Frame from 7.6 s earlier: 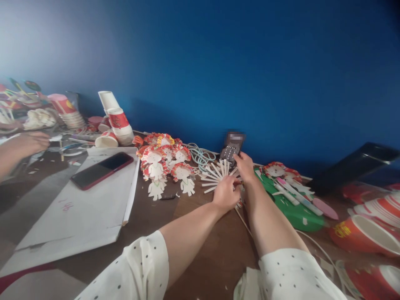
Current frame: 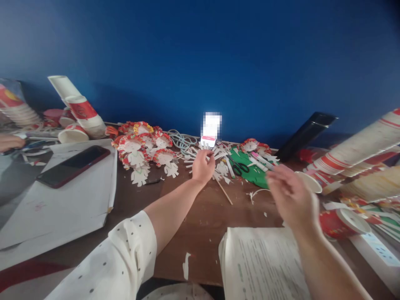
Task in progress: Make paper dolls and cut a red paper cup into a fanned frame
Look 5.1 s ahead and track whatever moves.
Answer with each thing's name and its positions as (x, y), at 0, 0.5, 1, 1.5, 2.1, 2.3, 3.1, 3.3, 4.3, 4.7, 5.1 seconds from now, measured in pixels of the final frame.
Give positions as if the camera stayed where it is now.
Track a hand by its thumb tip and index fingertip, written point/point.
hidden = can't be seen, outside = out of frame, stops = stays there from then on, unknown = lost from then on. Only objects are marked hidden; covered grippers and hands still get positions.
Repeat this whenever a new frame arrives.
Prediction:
white fanned paper cup frame: (205, 158) (202, 156) (206, 156) (205, 153) (193, 153) (189, 144) (214, 181) (216, 182) (215, 171) (213, 169) (213, 167)
thin wooden stick: (223, 191) (223, 182) (237, 169) (238, 166) (206, 174) (195, 184) (232, 157) (229, 160) (223, 174) (222, 174) (218, 177)
left hand: (212, 156)/(213, 154) (203, 157)/(205, 153) (207, 168)/(209, 163) (203, 161)/(206, 158) (189, 158)/(192, 152) (179, 155)/(181, 149) (191, 170)/(183, 178) (196, 178)/(181, 189) (199, 177)/(189, 194) (202, 183)/(200, 189) (200, 175)/(199, 181)
right hand: (257, 180)/(258, 171) (227, 186)/(227, 184) (239, 178)/(240, 174) (239, 178)/(239, 174) (219, 187)/(210, 186) (212, 191)/(203, 188) (235, 168)/(227, 169) (230, 171)/(224, 171) (223, 178)/(221, 180) (221, 178)/(218, 175) (216, 180)/(214, 183)

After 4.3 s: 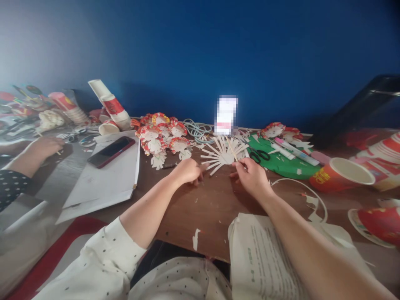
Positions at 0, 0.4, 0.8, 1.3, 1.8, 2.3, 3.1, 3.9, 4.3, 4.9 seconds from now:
white fanned paper cup frame: (227, 157) (226, 155) (226, 153) (227, 153) (226, 153) (228, 148) (228, 146) stops
thin wooden stick: (236, 160) (235, 159) (230, 162) (226, 170) (232, 187) (234, 177) (234, 175) (232, 175) (233, 176) (237, 178)
left hand: (210, 162)/(201, 178) (214, 168)/(213, 175) (212, 161)/(211, 166) (215, 167)/(216, 169) (211, 164)/(213, 164) (217, 150)/(218, 151) (218, 148)/(218, 151) (218, 148)/(220, 149) (217, 148)/(217, 151) (218, 149)/(218, 152)
right hand: (236, 164)/(234, 166) (234, 163)/(232, 160) (228, 165)/(227, 169) (225, 168)/(224, 173) (222, 174)/(217, 175) (223, 159)/(220, 162) (223, 156)/(220, 148) (222, 156)/(221, 145) (222, 157)/(221, 148) (223, 156)/(220, 148)

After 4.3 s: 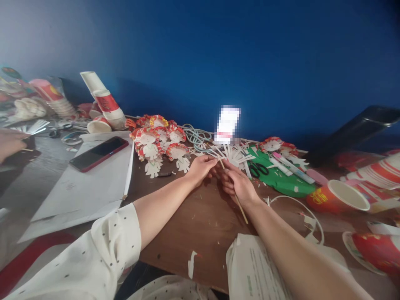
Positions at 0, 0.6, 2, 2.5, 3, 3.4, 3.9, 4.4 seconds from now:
thin wooden stick: (234, 191) (238, 193) (241, 193) (237, 194) (232, 195) (231, 196) (233, 198) (234, 199)
right hand: (224, 170)/(222, 159) (225, 170)/(221, 160) (227, 169)/(221, 160) (224, 170)/(220, 161) (223, 174)/(222, 160) (221, 170)/(219, 162) (220, 169)/(219, 166) (221, 169)/(220, 168)

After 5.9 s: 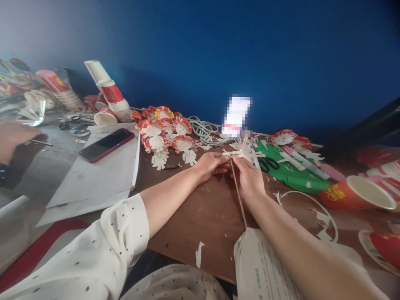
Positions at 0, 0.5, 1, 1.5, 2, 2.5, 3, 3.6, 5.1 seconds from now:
right hand: (233, 156)/(231, 158) (231, 157)/(227, 158) (227, 162)/(226, 156) (228, 163)/(228, 157) (228, 163)/(227, 157) (227, 164)/(226, 158) (226, 164)/(227, 158) (227, 163)/(228, 158) (230, 162)/(227, 156)

